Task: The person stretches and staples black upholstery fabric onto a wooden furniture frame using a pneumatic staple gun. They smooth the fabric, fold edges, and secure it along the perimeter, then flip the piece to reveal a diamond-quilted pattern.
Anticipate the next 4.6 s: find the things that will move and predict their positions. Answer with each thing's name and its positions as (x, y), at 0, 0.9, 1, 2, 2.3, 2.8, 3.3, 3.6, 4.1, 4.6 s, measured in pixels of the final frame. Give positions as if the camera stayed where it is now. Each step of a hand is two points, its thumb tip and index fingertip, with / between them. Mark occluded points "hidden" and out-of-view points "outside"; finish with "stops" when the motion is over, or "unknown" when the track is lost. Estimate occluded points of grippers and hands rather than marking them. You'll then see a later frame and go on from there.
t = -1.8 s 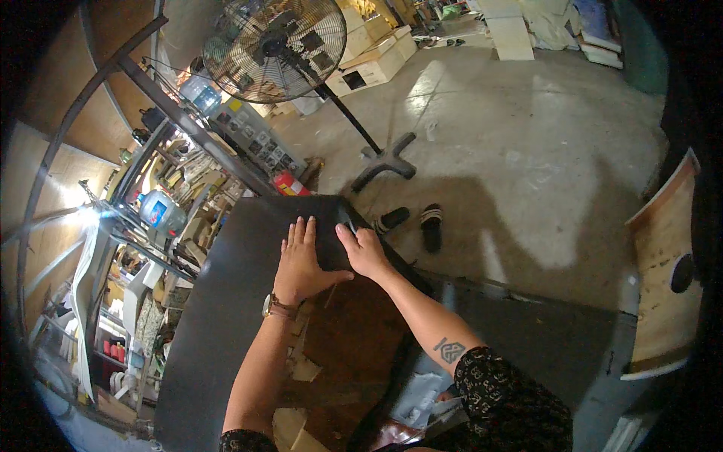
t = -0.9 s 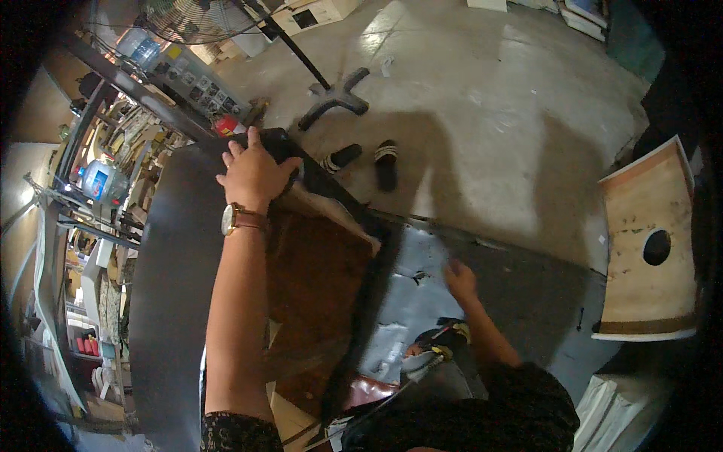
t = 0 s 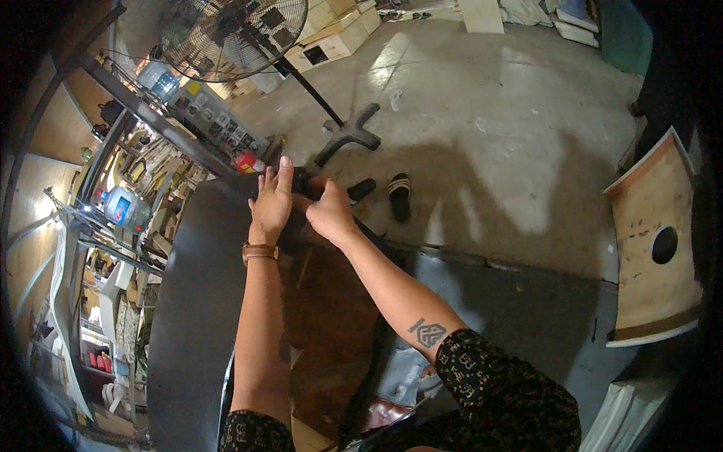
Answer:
yellow pneumatic staple gun: hidden hidden hidden (463, 354) (463, 340) (349, 197) (347, 214) (374, 235) (446, 282) (321, 281)
black upholstery fabric: (200, 288) (203, 292) (203, 291) (209, 286) (205, 291) (203, 292) (203, 291) (194, 308) (200, 317) (200, 299)
clear air hose: hidden hidden hidden (396, 418) (365, 398) (350, 362) (351, 374) (341, 417) outside (345, 433)
left hand: (285, 161)/(278, 166) (298, 165)/(284, 163) (308, 177)/(285, 165) (316, 196)/(278, 168) (315, 195)/(277, 166) (317, 198)/(279, 168) (301, 195)/(276, 166) (327, 195)/(315, 164) (287, 241)/(299, 234) (296, 239)/(296, 239)
right hand: (294, 196)/(310, 184) (302, 190)/(306, 198) (309, 189)/(306, 198) (471, 353)/(465, 351) (448, 337)/(448, 336) (348, 192)/(348, 196) (340, 213)/(344, 216) (368, 229)/(374, 226) (456, 259)/(433, 278) (328, 259)/(332, 269)

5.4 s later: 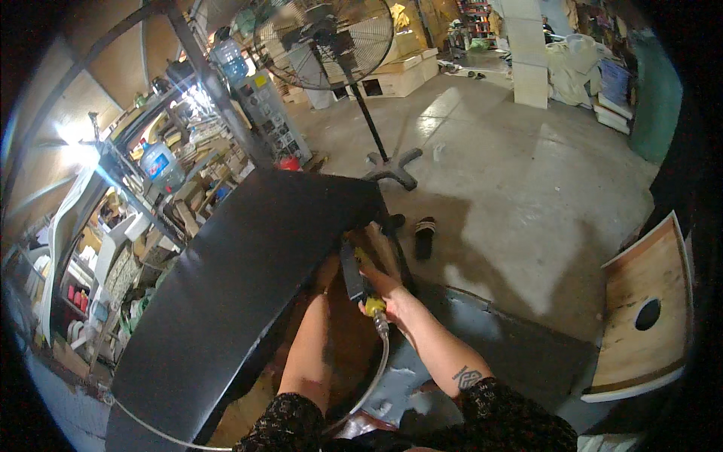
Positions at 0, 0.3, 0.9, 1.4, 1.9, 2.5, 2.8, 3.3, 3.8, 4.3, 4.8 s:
yellow pneumatic staple gun: (359, 269) (414, 322) (459, 428) stops
black upholstery fabric: (235, 271) (215, 301) (215, 301) (191, 341) (188, 341) (193, 332) (195, 326) (194, 324) (188, 328) (186, 349) (183, 359)
clear air hose: (220, 447) (223, 448) outside stops
left hand: (341, 252)/(334, 245) (391, 366)/(391, 347) (275, 442)/(267, 429) (219, 368)/(204, 352) (220, 376)/(206, 361) (258, 361)/(250, 346) (255, 358)/(250, 350) (249, 350)/(243, 344) (247, 346)/(243, 344) (252, 366)/(246, 363) (253, 369)/(253, 366)
right hand: (358, 264)/(356, 279) (423, 304)/(417, 309) (453, 362)/(462, 367) (264, 337)/(264, 345) (259, 342)/(270, 347) (263, 344)/(271, 344) (285, 330)/(277, 318) (273, 313)/(262, 312) (275, 321)/(265, 318) (277, 337)/(268, 334) (269, 341)/(259, 339)

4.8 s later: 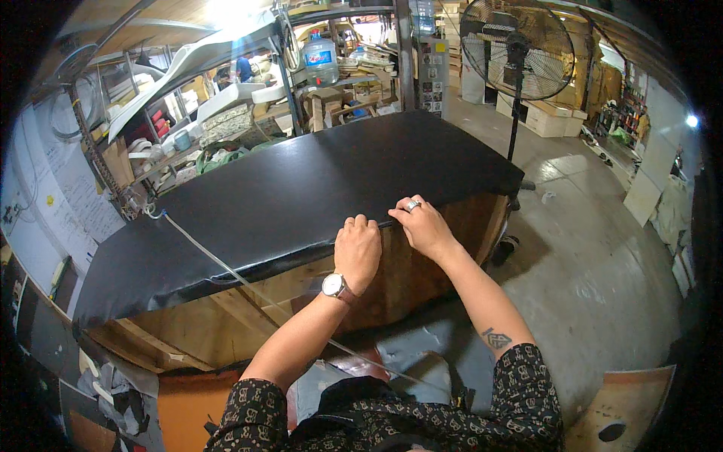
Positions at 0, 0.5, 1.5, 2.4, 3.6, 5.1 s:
yellow pneumatic staple gun: (462, 399) (462, 399) (462, 399) hidden (478, 290) (428, 261)
black upholstery fabric: (311, 192) (308, 190) (323, 187) (356, 175) (320, 187) (385, 159)
clear air hose: (260, 294) (260, 294) (260, 294) (260, 294) (239, 318) (365, 337)
left hand: (371, 235)/(370, 233) (373, 215)/(363, 213) (367, 232)/(367, 232) (386, 237)/(377, 187) (393, 236)/(381, 188) (394, 208)/(395, 183)
right hand: (402, 221)/(394, 215) (392, 208)/(387, 206) (404, 235)/(402, 232) (438, 304)/(443, 299) (486, 294)/(473, 283) (444, 267)/(427, 250)

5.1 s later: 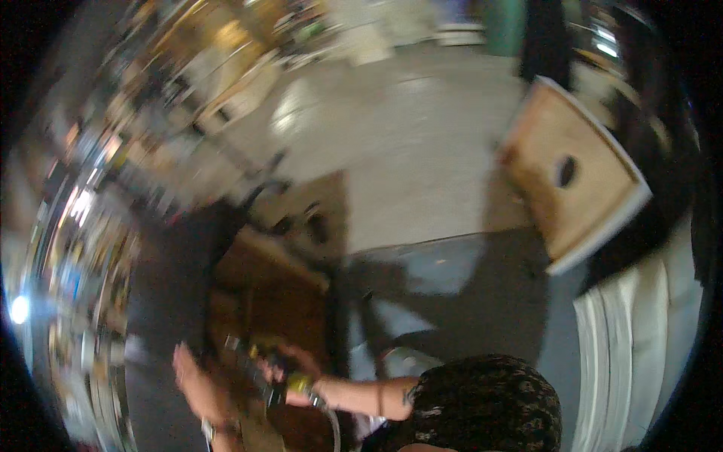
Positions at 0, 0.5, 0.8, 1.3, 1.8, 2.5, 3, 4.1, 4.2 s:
yellow pneumatic staple gun: (268, 367) (265, 358) (276, 348) (421, 327) (418, 324) (300, 397) (285, 422) (283, 435) (289, 431)
black upholstery fabric: (169, 316) (175, 381) (176, 385) (182, 425) (182, 425) (187, 407) (194, 393) outside outside
clear air hose: (334, 429) outside outside outside outside outside outside outside outside
left hand: (207, 362)/(182, 348) (219, 359)/(189, 345) (222, 354)/(190, 342) (284, 424)/(271, 418) (249, 432)/(247, 422) (230, 424)/(246, 418) (235, 415)/(227, 413) (270, 450)/(268, 446) outside
right hand: (283, 348)/(259, 354) (271, 338)/(263, 352) (287, 324)/(277, 335) (419, 308)/(420, 318) (414, 309)/(415, 319) (304, 369)/(310, 396) (278, 406)/(277, 425) (282, 415)/(281, 424) (286, 411)/(286, 419)

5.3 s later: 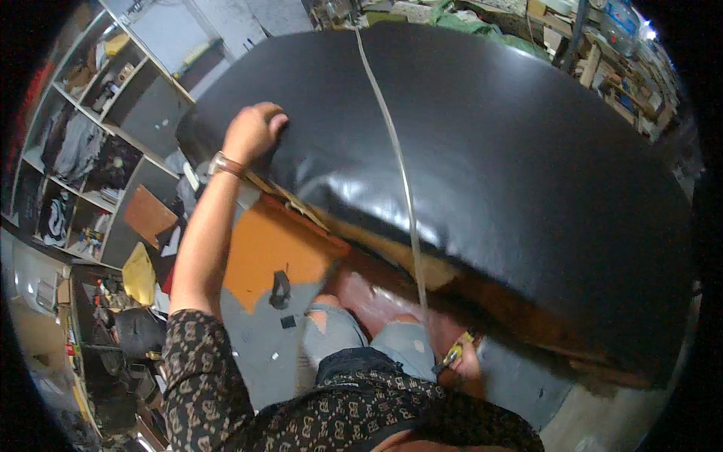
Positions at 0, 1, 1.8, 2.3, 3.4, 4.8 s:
yellow pneumatic staple gun: (459, 349) (420, 360) hidden hidden hidden hidden
black upholstery fabric: (463, 158) (463, 158) (463, 158) (463, 158) (386, 107) (414, 102)
clear air hose: (407, 192) (417, 184) (270, 142) (197, 182) (302, 167) (302, 167)
left hand: (284, 120)/(281, 113) (312, 109)/(315, 105) (259, 114)/(255, 113) (202, 204)/(198, 204) (238, 102)/(237, 92) (247, 157)/(254, 123)
right hand: (462, 336)/(457, 340) (423, 349)/(414, 355) (417, 339)/(413, 347) (492, 352)/(500, 361) (341, 185)/(330, 153) (319, 169)/(317, 148)

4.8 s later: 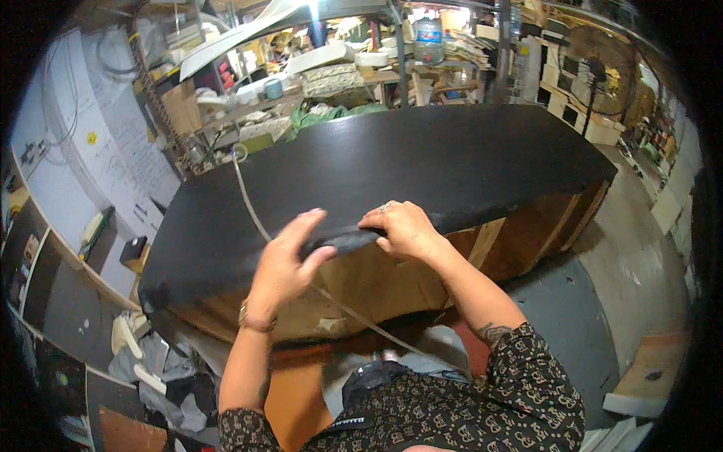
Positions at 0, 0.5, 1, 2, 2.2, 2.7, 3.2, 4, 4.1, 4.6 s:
black upholstery fabric: (361, 181) (357, 185) (364, 220) (361, 227) (355, 233) (352, 239) (356, 235) (371, 228) (371, 228) (359, 237)
clear air hose: (322, 292) (297, 276) (240, 177) stops
left hand: (327, 253)/(316, 219) (276, 227)/(256, 236) (299, 153)/(281, 156) (312, 144)/(299, 153) (312, 144)/(301, 151) (309, 145)/(302, 153) (308, 147)/(299, 154) (304, 149)/(297, 156) (303, 149)/(297, 156) (276, 141)/(279, 140)
right hand: (379, 239)/(365, 226) (411, 223)/(404, 205) (460, 170)/(463, 156) (420, 156)/(427, 141) (342, 144)/(351, 130) (306, 144)/(317, 140) (304, 139)/(306, 140) (379, 118)/(388, 120) (370, 122)/(379, 122) (318, 140)/(318, 135)

